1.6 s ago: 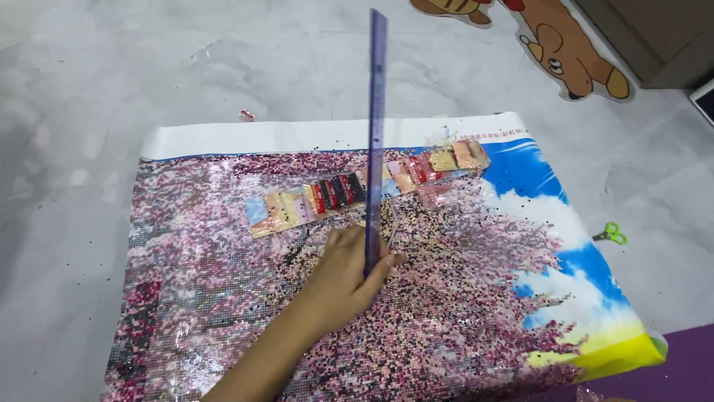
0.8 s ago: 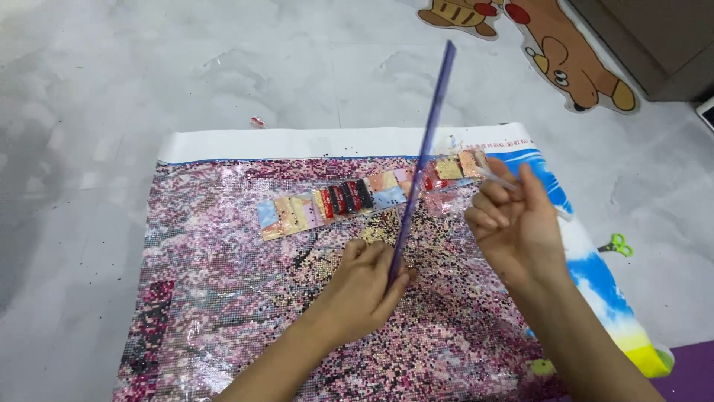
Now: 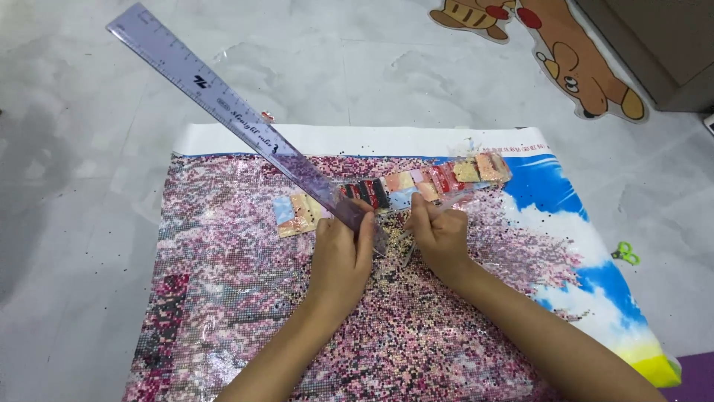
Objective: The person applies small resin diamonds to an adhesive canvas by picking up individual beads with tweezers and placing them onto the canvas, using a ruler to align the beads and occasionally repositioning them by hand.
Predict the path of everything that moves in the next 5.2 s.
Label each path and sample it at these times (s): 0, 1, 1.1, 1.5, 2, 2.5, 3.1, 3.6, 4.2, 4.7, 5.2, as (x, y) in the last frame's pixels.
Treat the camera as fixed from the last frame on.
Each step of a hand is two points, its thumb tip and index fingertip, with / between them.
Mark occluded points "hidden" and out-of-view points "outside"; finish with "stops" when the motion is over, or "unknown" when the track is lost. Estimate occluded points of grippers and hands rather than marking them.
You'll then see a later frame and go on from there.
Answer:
translucent purple ruler: (266, 138) (337, 153) (343, 154) (345, 147) (343, 149) (343, 148) (340, 149) (402, 174) (448, 170) (368, 152) (221, 142)
thin white bead applicator tool: (446, 205) (459, 234) (451, 243) (449, 238) (445, 240) (444, 236) (444, 237) (496, 216) (500, 214) (508, 208) (471, 212)
left hand: (372, 220)/(375, 217) (402, 246)/(401, 241) (403, 249)/(403, 243) (395, 246)/(395, 243) (396, 244)/(396, 242) (395, 244)/(395, 242) (393, 243)/(394, 242) (404, 253)/(414, 271) (418, 269)/(410, 277) (397, 242)/(398, 246) (375, 215)/(343, 208)
right hand: (412, 202)/(405, 233) (456, 216)/(442, 256) (446, 223)/(434, 261) (433, 227)/(424, 263) (422, 234)/(419, 267) (427, 228)/(422, 266) (424, 232)/(419, 266) (488, 195)/(475, 230) (500, 192)/(488, 218) (504, 187)/(475, 208) (454, 194)/(432, 205)

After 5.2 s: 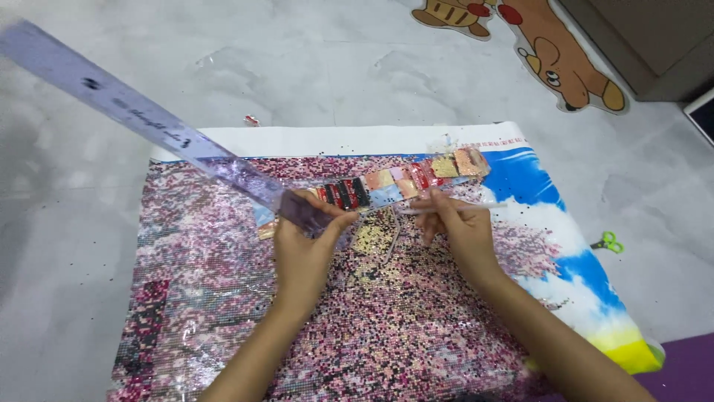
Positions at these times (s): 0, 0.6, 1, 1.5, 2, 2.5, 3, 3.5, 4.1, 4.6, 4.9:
translucent purple ruler: (195, 148) (233, 159) (237, 163) (316, 154) (324, 147) (331, 148) (333, 147) (332, 149) (315, 147) (325, 154) (412, 173)
thin white bead applicator tool: (452, 208) (418, 217) (419, 217) (438, 231) (424, 230) (420, 230) (401, 219) (394, 219) (415, 225) (432, 221) (465, 203)
left hand: (355, 215)/(323, 209) (334, 213)/(346, 212) (333, 213)/(345, 212) (378, 243)/(377, 238) (370, 248)/(374, 243) (368, 251)/(370, 246) (367, 250)/(368, 246) (365, 250)/(366, 248) (362, 246)/(366, 243) (362, 245)/(368, 250) (380, 262)/(378, 278)
right hand: (435, 191)/(414, 202) (384, 211)/(391, 243) (387, 211)/(393, 240) (439, 203)/(423, 237) (395, 231)/(394, 265) (393, 231)/(390, 263) (375, 229)/(383, 259) (373, 227)/(381, 258) (389, 230)/(389, 263) (415, 214)/(400, 248) (454, 185)/(439, 217)

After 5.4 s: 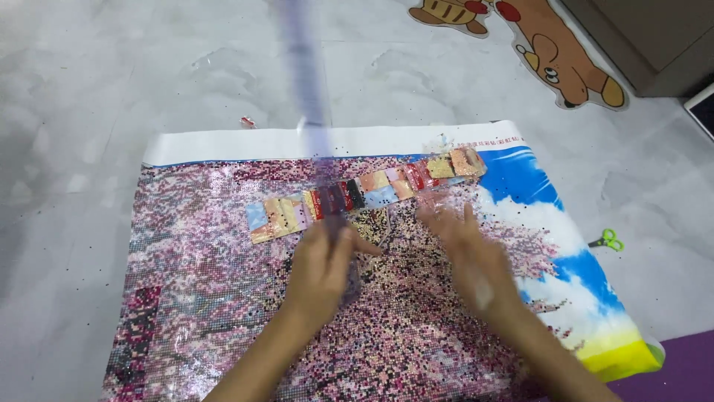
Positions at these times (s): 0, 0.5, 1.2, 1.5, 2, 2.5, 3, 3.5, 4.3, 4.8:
translucent purple ruler: (320, 156) (267, 161) (266, 161) (267, 161) (218, 152) (233, 144) (242, 142) (243, 142) (319, 146) (315, 143)
thin white bead applicator tool: (474, 274) (411, 323) (422, 238) (423, 226) (418, 188) (405, 195) (405, 193) (404, 198) (429, 248) (413, 274)
left hand: (349, 228)/(369, 250) (316, 213)/(336, 226) (313, 211)/(337, 229) (320, 216)/(336, 227) (338, 214)/(340, 209) (339, 214)/(339, 212) (342, 215)/(340, 214) (343, 216)/(341, 214) (373, 249)/(373, 245) (368, 247)/(369, 241)
right hand: (432, 221)/(429, 199) (388, 316)/(387, 266) (383, 267)/(417, 190) (391, 254)/(412, 176) (384, 177)/(379, 208) (372, 190)/(378, 223) (370, 190)/(377, 222) (370, 191)/(379, 224) (406, 235)/(403, 273) (386, 256)/(406, 283)

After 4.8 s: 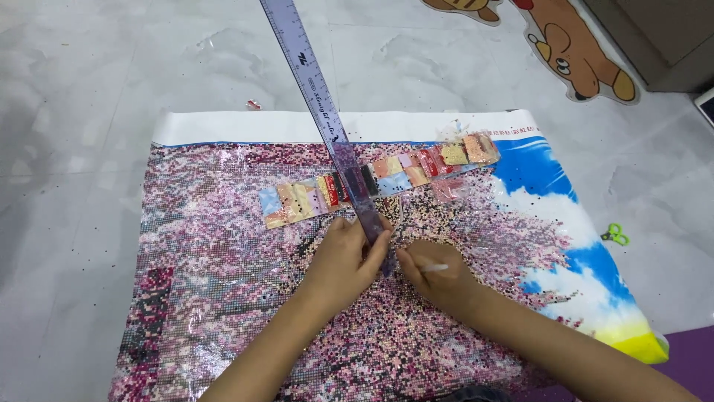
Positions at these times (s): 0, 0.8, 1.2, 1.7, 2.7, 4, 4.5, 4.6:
translucent purple ruler: (335, 134) (334, 133) (336, 132) (335, 132) (191, 146) (254, 131) stops
thin white bead applicator tool: (428, 268) (430, 247) (438, 244) (441, 240) (449, 197) (432, 187) stops
left hand: (386, 240)/(385, 234) (383, 237)/(382, 233) (384, 238)/(383, 232) (384, 237)/(382, 232) (339, 196)/(342, 191) (357, 205)/(356, 200) stops
right hand: (402, 249)/(420, 277) (400, 237)/(408, 266) (410, 233)/(413, 271) (416, 230)/(410, 266) (442, 174)/(423, 216) (404, 177)/(394, 210) (413, 177)/(398, 209) (402, 183)/(395, 214)

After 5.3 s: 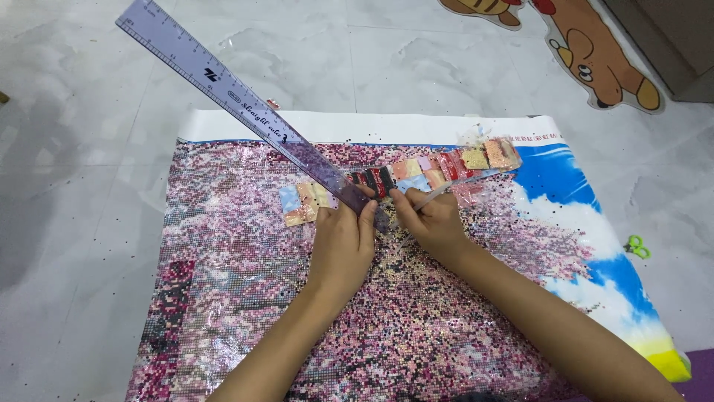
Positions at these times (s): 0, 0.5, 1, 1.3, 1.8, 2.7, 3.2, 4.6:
translucent purple ruler: (271, 127) (278, 132) (350, 136) (351, 138) (353, 141) (341, 132) (377, 138) (241, 103)
thin white bead applicator tool: (431, 198) (455, 195) (455, 225) (463, 224) (461, 225) (452, 234) (461, 229) (451, 180)
left hand: (371, 206)/(371, 200) (380, 211)/(382, 205) (406, 244)/(404, 235) (406, 247)/(403, 240) (407, 247)/(402, 243) (399, 238)/(400, 234) (396, 237)/(401, 248) (374, 210)/(352, 201)
right hand: (390, 194)/(404, 223) (426, 183)/(419, 223) (436, 216)/(436, 256) (433, 219)/(436, 259) (432, 219)/(432, 255) (420, 231)/(426, 261) (436, 223)/(432, 251) (432, 167)/(421, 191)

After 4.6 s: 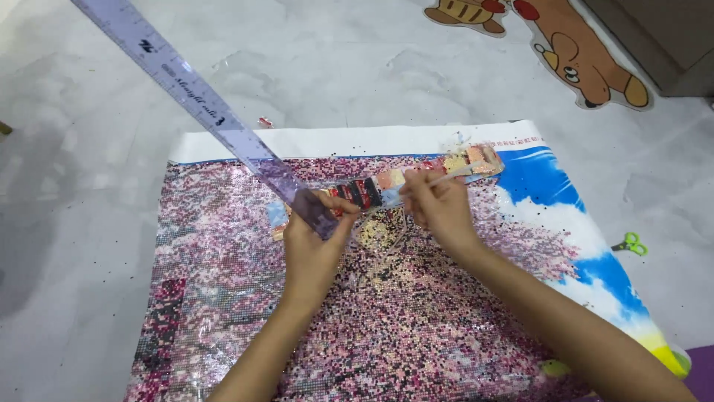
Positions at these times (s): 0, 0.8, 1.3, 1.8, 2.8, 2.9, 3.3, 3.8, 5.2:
translucent purple ruler: (223, 123) (210, 128) (322, 156) (350, 167) (353, 168) (353, 168) (358, 169) (209, 161) (313, 163)
thin white bead applicator tool: (433, 183) (417, 203) (464, 245) (471, 261) (457, 296) (443, 307) (467, 279) (481, 228) (466, 243)
left hand: (358, 217)/(335, 208) (350, 212)/(333, 203) (379, 230)/(388, 232) (414, 272)/(411, 259) (400, 274)/(402, 258) (400, 274)/(402, 258) (402, 275)/(401, 261) (329, 199)/(342, 200) (389, 238)/(390, 237)
right hand: (413, 172)/(405, 196) (379, 201)/(389, 227) (441, 230)/(435, 270) (441, 255)/(435, 281) (423, 274)/(437, 298) (417, 279)/(430, 299) (431, 268)/(440, 292) (449, 217)/(438, 246) (447, 223)/(435, 264)

